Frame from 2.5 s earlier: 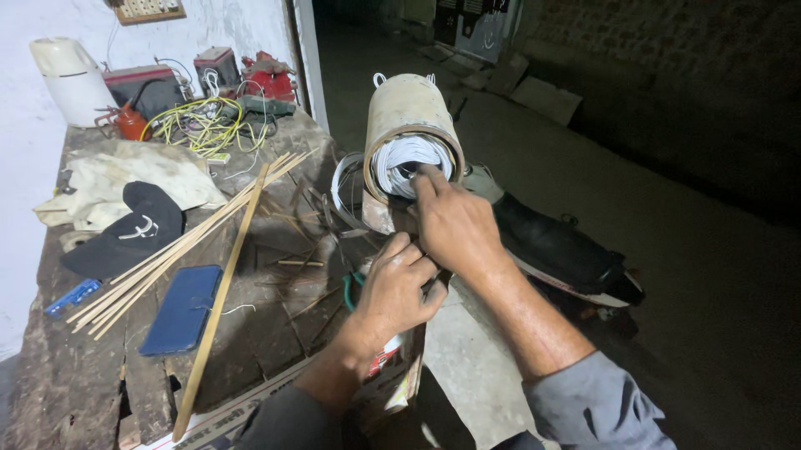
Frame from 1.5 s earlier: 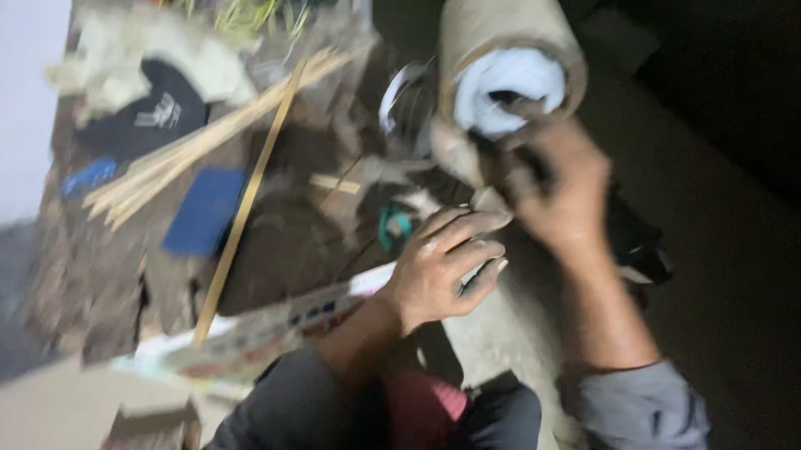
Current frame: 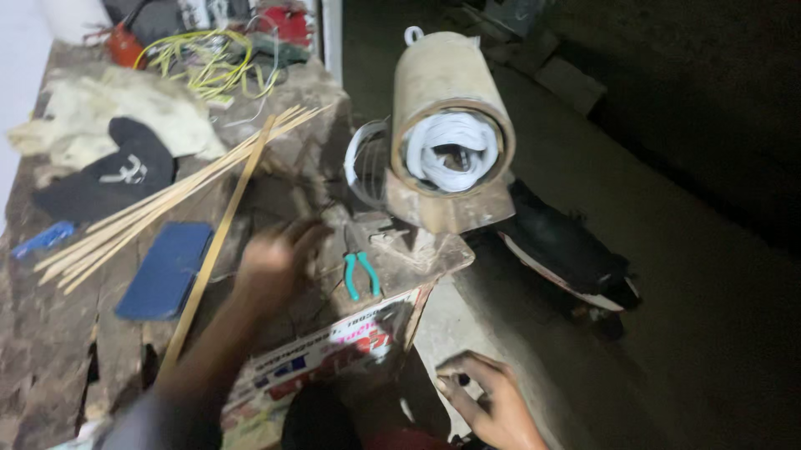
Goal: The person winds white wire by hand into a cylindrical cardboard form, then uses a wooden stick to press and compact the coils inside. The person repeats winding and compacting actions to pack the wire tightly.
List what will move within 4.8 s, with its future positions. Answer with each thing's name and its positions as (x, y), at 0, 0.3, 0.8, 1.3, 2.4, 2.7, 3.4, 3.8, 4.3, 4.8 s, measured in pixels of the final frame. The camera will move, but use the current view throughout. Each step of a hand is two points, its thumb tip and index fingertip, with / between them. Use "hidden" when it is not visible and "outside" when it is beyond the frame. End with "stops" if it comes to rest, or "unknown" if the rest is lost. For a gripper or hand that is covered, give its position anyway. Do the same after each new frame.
thick wooden tamping stick: (304, 225) (383, 335) (481, 381) (553, 410) (632, 333) (638, 354) (638, 253) (574, 251) (536, 202) (514, 174)
left hand: (312, 268)/(328, 228) (393, 402)/(410, 373) (464, 416)/(544, 397) (458, 138)/(488, 126) (434, 154)/(439, 90) (431, 254)/(435, 213) (445, 282)/(437, 243) (462, 287)/(466, 219) (448, 274)/(457, 242) (445, 263)/(459, 214)
right hand: (440, 384)/(443, 374) (391, 356)/(386, 302) (481, 339)/(481, 310) (510, 382)/(508, 367) (567, 279)/(571, 259) (611, 289)/(608, 268) (647, 203)/(620, 164) (621, 240)/(549, 229) (553, 149)/(502, 164) (544, 84)/(484, 150)

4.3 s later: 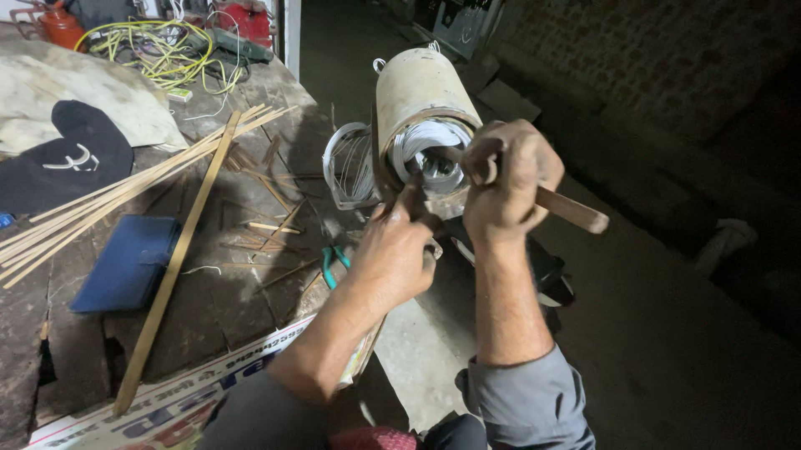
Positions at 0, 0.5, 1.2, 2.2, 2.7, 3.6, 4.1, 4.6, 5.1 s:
thick wooden tamping stick: (511, 186) (496, 162) (553, 249) (505, 193) (520, 226) (524, 213) (535, 262) (500, 205) (553, 243)
left hand: (425, 259)/(433, 230) (423, 249)/(436, 205) (428, 239)/(430, 224) (429, 249)/(421, 213) (428, 242)/(421, 217) (403, 235)/(400, 224) (407, 223)/(409, 207) (405, 225)/(402, 216) (422, 217)/(413, 215)
right hand: (527, 142)/(481, 156) (525, 89)/(469, 143) (663, 247)/(549, 249) (538, 136)/(479, 157) (574, 165)/(498, 198) (590, 189)/(520, 195) (618, 257)/(548, 260) (543, 172)/(493, 174) (626, 215)/(547, 232)

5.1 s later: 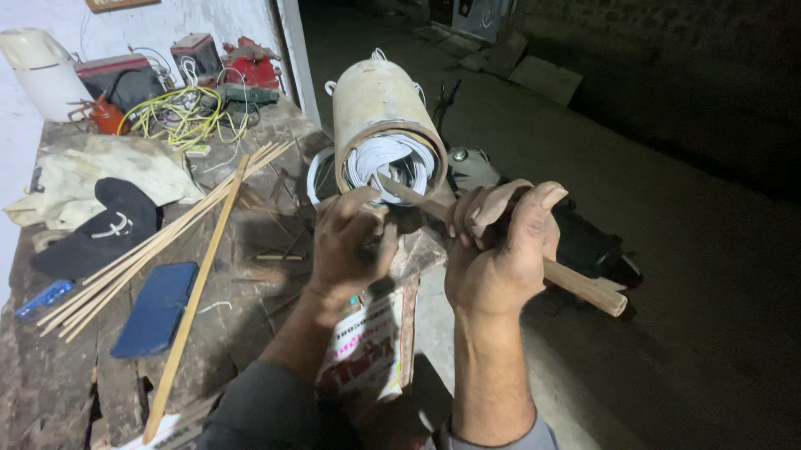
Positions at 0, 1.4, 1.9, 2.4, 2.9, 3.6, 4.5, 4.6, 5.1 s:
thick wooden tamping stick: (491, 240) (523, 261) (481, 235) (506, 253) (507, 221) (486, 238) (478, 221) (466, 207) (505, 213)
left hand: (393, 227)/(382, 228) (401, 226)/(388, 216) (390, 238)/(388, 219) (402, 245)/(393, 218) (402, 232)/(390, 215) (404, 206)/(380, 195) (400, 201)/(405, 125) (397, 201)/(397, 113) (392, 213)/(392, 112)
right hand: (561, 197)/(487, 229) (637, 266)/(529, 270) (539, 201)/(468, 235) (607, 264)/(516, 266) (618, 210)/(515, 243) (566, 223)/(496, 233) (523, 190)/(465, 215) (485, 173)/(446, 190) (546, 191)/(480, 203)

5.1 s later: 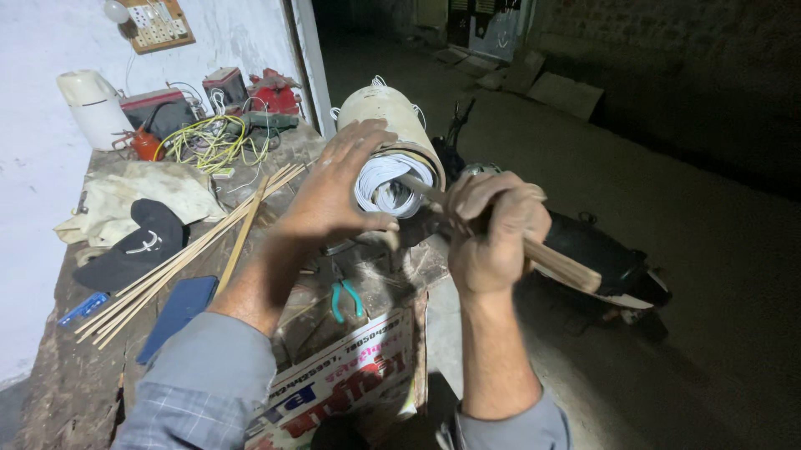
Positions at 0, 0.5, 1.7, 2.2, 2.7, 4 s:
thick wooden tamping stick: (491, 225) (455, 217) (478, 227) (509, 273) (635, 357) (478, 290)
left hand: (394, 228)/(392, 134) (390, 229)/(393, 137) (353, 195)/(383, 133) (359, 191)/(375, 129) (384, 184)/(388, 129) (398, 231)/(337, 171)
right hand: (525, 203)/(469, 216) (453, 184)/(425, 199) (509, 194)/(461, 212) (599, 270)/(502, 279) outside/(635, 386) (514, 311)/(461, 277)

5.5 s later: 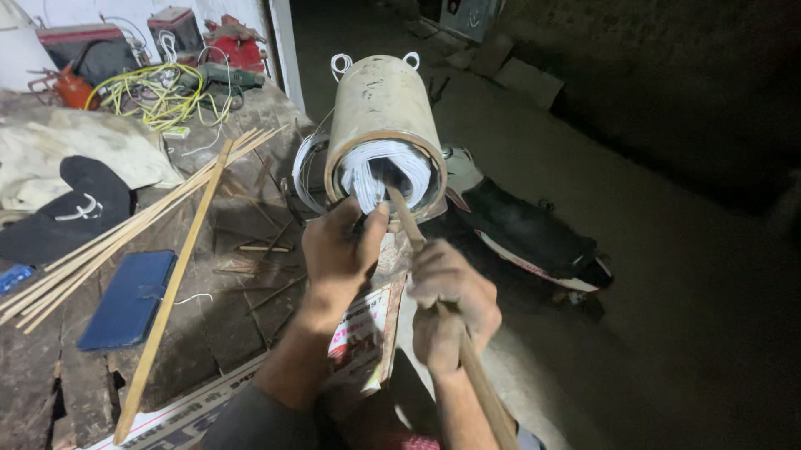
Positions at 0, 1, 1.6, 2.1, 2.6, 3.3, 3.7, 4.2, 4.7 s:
thick wooden tamping stick: (451, 319) (459, 302) (462, 220) (477, 298) (412, 248) (464, 310) (421, 261) (456, 289) (484, 318)
left hand: (383, 206)/(371, 218) (394, 211)/(377, 213) (393, 218)/(371, 203) (392, 215)/(378, 210) (387, 222)/(375, 203) (390, 219)/(360, 218) (382, 216)/(371, 207) (388, 222)/(375, 198) (395, 226)/(378, 200)
right hand: (452, 327)/(413, 293) (476, 287)/(438, 298) (442, 151)/(423, 196) (517, 317)/(467, 315) (386, 197)/(383, 221) (500, 360)/(452, 329) (402, 222)/(393, 227) (426, 241)/(420, 272) (499, 325)/(462, 316)

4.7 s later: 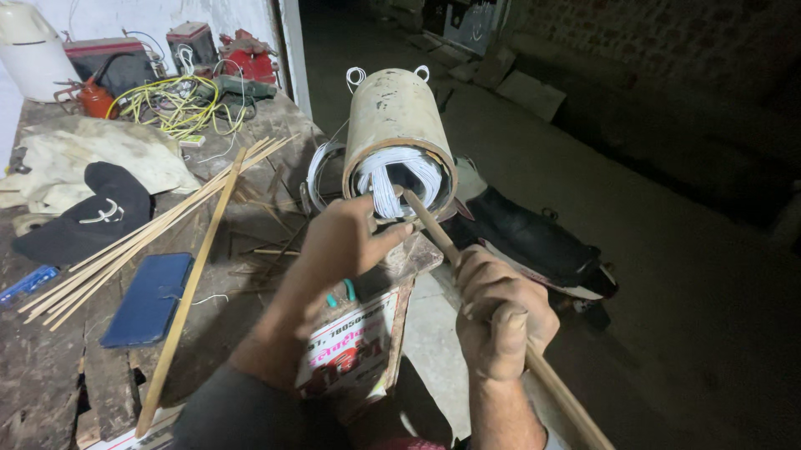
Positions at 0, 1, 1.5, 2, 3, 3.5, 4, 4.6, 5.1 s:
thick wooden tamping stick: (501, 315) (482, 274) (438, 250) (447, 296) (447, 254) (560, 357) (481, 221) (480, 131) (533, 223)
left hand: (410, 231)/(393, 206) (390, 238)/(385, 216) (361, 264)/(359, 242) (439, 399)/(450, 396) (459, 426)/(455, 397) (268, 332)/(237, 280) (435, 180)/(440, 111) (379, 186)/(366, 140) (355, 230)/(343, 215)
right hand: (515, 320)/(478, 314) (478, 241)/(446, 268) (414, 205)/(412, 230) (421, 271)/(421, 280) (463, 221)/(439, 214) (680, 379)/(657, 358) (416, 193)/(474, 146) (401, 157)/(388, 130) (462, 223)/(463, 183)

